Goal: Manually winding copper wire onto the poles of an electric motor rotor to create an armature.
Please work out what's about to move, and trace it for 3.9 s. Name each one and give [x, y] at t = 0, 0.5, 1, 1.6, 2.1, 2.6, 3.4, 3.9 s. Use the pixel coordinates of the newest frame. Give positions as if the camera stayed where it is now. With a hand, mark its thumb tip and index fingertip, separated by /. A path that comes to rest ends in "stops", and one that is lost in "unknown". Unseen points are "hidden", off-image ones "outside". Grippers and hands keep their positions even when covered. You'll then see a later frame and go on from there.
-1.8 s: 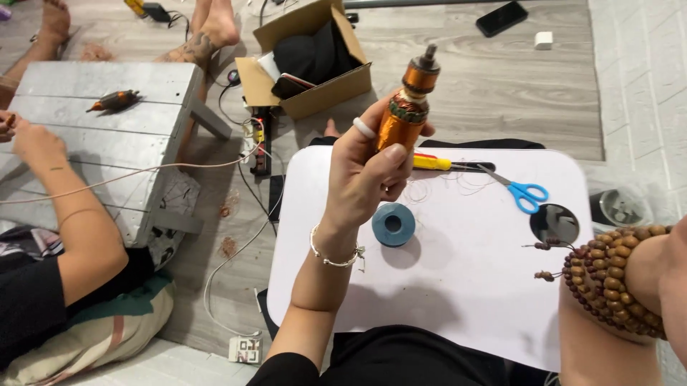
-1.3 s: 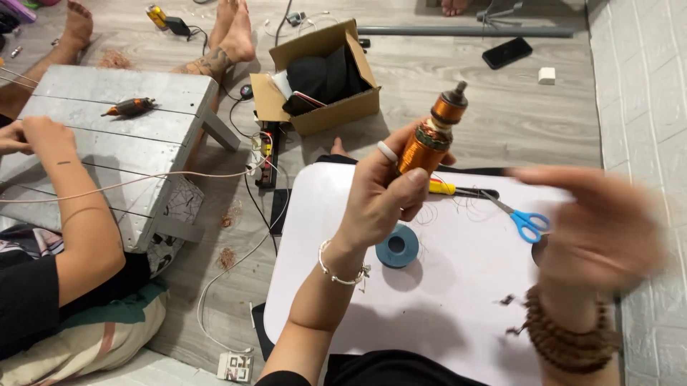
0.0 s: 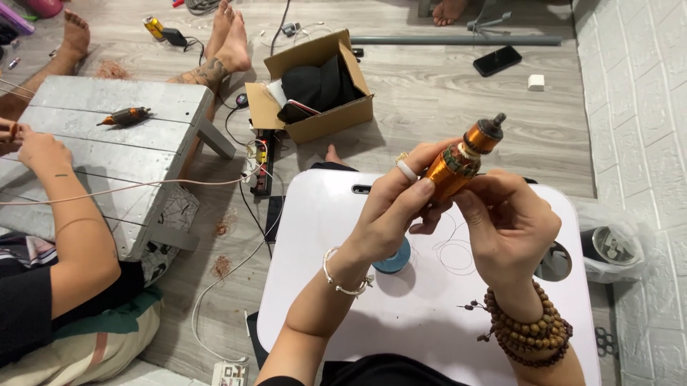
copper-wound motor rotor: [455, 169] [456, 184] [462, 174] [456, 182] [470, 178] [462, 180] [455, 179] [468, 179]
left hand: [429, 190]/[459, 143] [441, 212]/[461, 157] [447, 198]/[463, 145] [437, 211]/[459, 154] [447, 206]/[472, 149] [449, 211]/[463, 156] [431, 203]/[463, 141] [447, 194]/[469, 147]
right hand: [457, 194]/[469, 181] [457, 209]/[472, 192] [458, 200]/[472, 191] [459, 207]/[472, 204] [467, 200]/[479, 194] [466, 202]/[474, 195] stops

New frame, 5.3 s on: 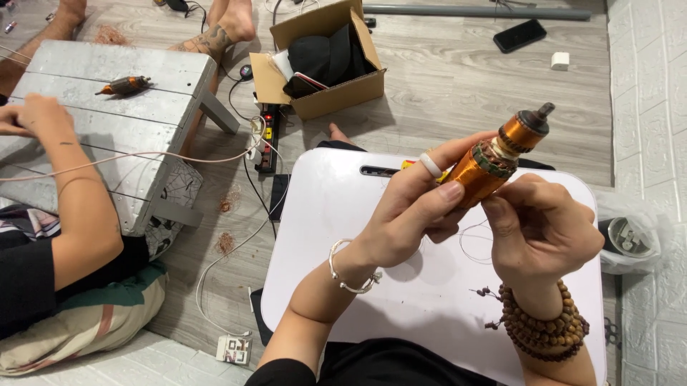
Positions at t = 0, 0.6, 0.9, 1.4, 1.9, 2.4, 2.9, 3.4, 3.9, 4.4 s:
copper-wound motor rotor: [484, 172] [484, 182] [489, 195] [489, 198] [478, 190] [471, 182] [500, 201] [501, 205] stops
thin copper wire strand: [472, 228] [474, 252] [479, 244] [479, 251] [475, 257] [479, 260] hidden hidden hidden hidden
left hand: [457, 194]/[489, 137] [451, 198]/[489, 144] [454, 215]/[496, 159] [460, 224]/[498, 167] [477, 231]/[495, 152] [475, 219]/[472, 139] [495, 243]/[505, 163] [500, 247]/[503, 165] [499, 244]/[500, 166] [500, 242]/[506, 165]
right hand: [488, 199]/[503, 197] [494, 207]/[515, 206] [495, 222]/[511, 209] [493, 229]/[510, 210] [483, 221]/[496, 207] [487, 215]/[488, 204] [503, 239]/[558, 120] [490, 240]/[539, 130] [489, 234]/[533, 145] [489, 232]/[542, 142]

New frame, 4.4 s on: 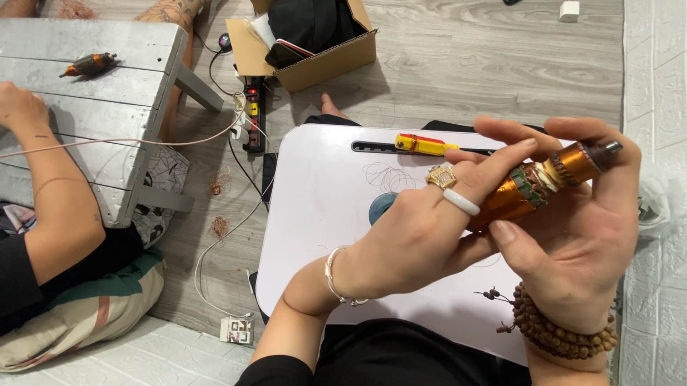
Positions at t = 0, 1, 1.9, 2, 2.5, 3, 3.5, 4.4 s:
copper-wound motor rotor: [515, 195] [433, 130] [451, 139] [448, 140] [442, 129] [451, 144] [434, 124] [435, 123]
thin copper wire strand: hidden [499, 169] [477, 166] [474, 166] [463, 164] [473, 185] [478, 178] [514, 142]
left hand: [507, 232]/[519, 146] [420, 164]/[447, 67] [462, 171]/[474, 71] [460, 169]/[473, 70] [453, 159]/[455, 70] [464, 171]/[472, 80] [451, 152]/[448, 49] [433, 157]/[455, 65]
right hand: [496, 224]/[565, 117] [534, 160]/[537, 160] [470, 174]/[477, 121] [472, 175]/[476, 130] [464, 166]/[461, 151] [474, 160]/[471, 161] [483, 154]/[478, 153] [550, 137]/[556, 136]

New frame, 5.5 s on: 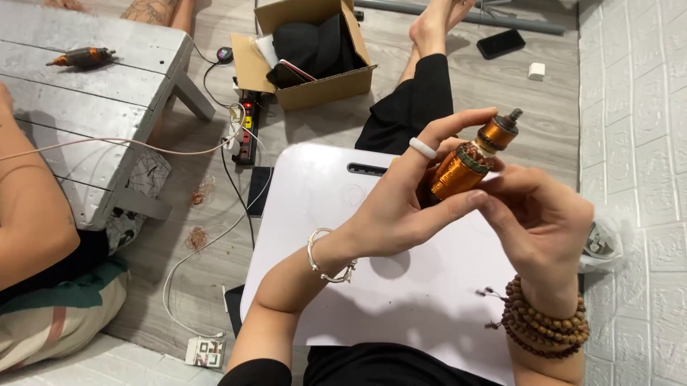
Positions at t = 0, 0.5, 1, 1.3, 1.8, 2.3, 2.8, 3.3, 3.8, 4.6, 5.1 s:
copper-wound motor rotor: [463, 172] [477, 181] [476, 187] [475, 189] [466, 193] [472, 216] [458, 204] [466, 170] [459, 173] [457, 185] [455, 183]
thin copper wire strand: hidden [498, 206] [506, 209] [507, 214] [499, 222] [494, 211] [489, 200] [484, 189] [477, 199] [483, 206] [476, 207]
left hand: [481, 204]/[488, 114] [468, 228]/[493, 117] [458, 226]/[493, 127] [462, 237]/[489, 125] [447, 228]/[483, 127] [442, 241]/[507, 157] [459, 225]/[497, 151] [454, 165]/[482, 116] [441, 160]/[477, 113] [432, 223]/[480, 127] [434, 222]/[474, 120]
right hand: [478, 202]/[487, 186] [505, 209]/[518, 207] [522, 210]/[536, 205] [533, 214]/[549, 209] [513, 222]/[524, 217] [494, 222]/[506, 209] [482, 213]/[493, 206] [485, 193]/[495, 190] [481, 200]/[490, 201] [497, 205]/[507, 207] [484, 209]/[494, 210]

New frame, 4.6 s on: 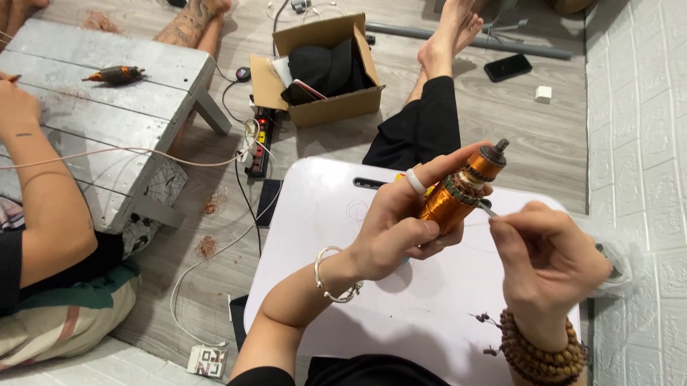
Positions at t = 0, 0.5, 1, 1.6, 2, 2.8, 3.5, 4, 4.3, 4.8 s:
copper-wound motor rotor: [452, 202] [449, 200] [455, 210] [452, 206] [456, 206] [459, 212] [449, 188] [458, 201] [459, 201] [456, 179]
thin copper wire strand: [480, 223] [473, 224] [475, 220] [475, 214] [484, 205] [492, 200] [485, 192] [493, 189] [489, 199] [495, 197]
left hand: [428, 238]/[474, 147] [429, 237]/[467, 141] [427, 242]/[481, 163] [421, 243]/[479, 153] [442, 240]/[482, 151] [442, 232]/[481, 157] [426, 222]/[466, 130] [436, 229]/[486, 150] [450, 218]/[488, 148] [447, 192]/[465, 124]
right hand: [493, 222]/[503, 224] [481, 226]/[490, 227] [470, 227]/[480, 219] [477, 217]/[486, 219] [479, 208]/[486, 199] [481, 205]/[489, 196] [497, 193]/[508, 196] [489, 197]/[497, 197] [494, 199]/[501, 196] [510, 201]/[520, 201]

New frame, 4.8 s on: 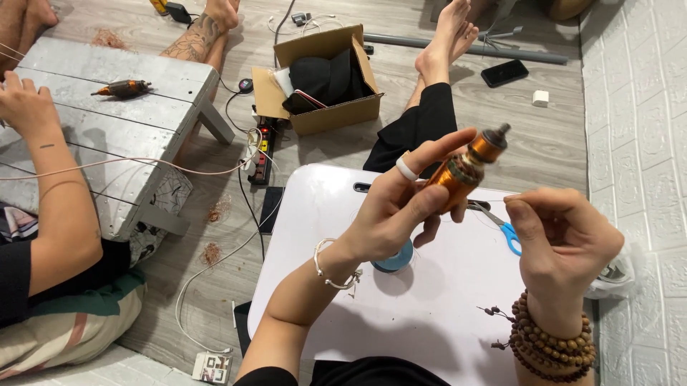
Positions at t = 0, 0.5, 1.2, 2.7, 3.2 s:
thin copper wire strand: [494, 200] [481, 213] [482, 216] [480, 224] [471, 215]
left hand: [445, 195]/[462, 130] [437, 190]/[463, 131] [435, 195]/[454, 134] [435, 199]/[458, 133] [426, 211]/[451, 141]
right hand: [509, 204]/[518, 204] [493, 215]/[499, 213] [497, 222]/[506, 219] [501, 223]/[514, 222] [481, 219]/[488, 216]

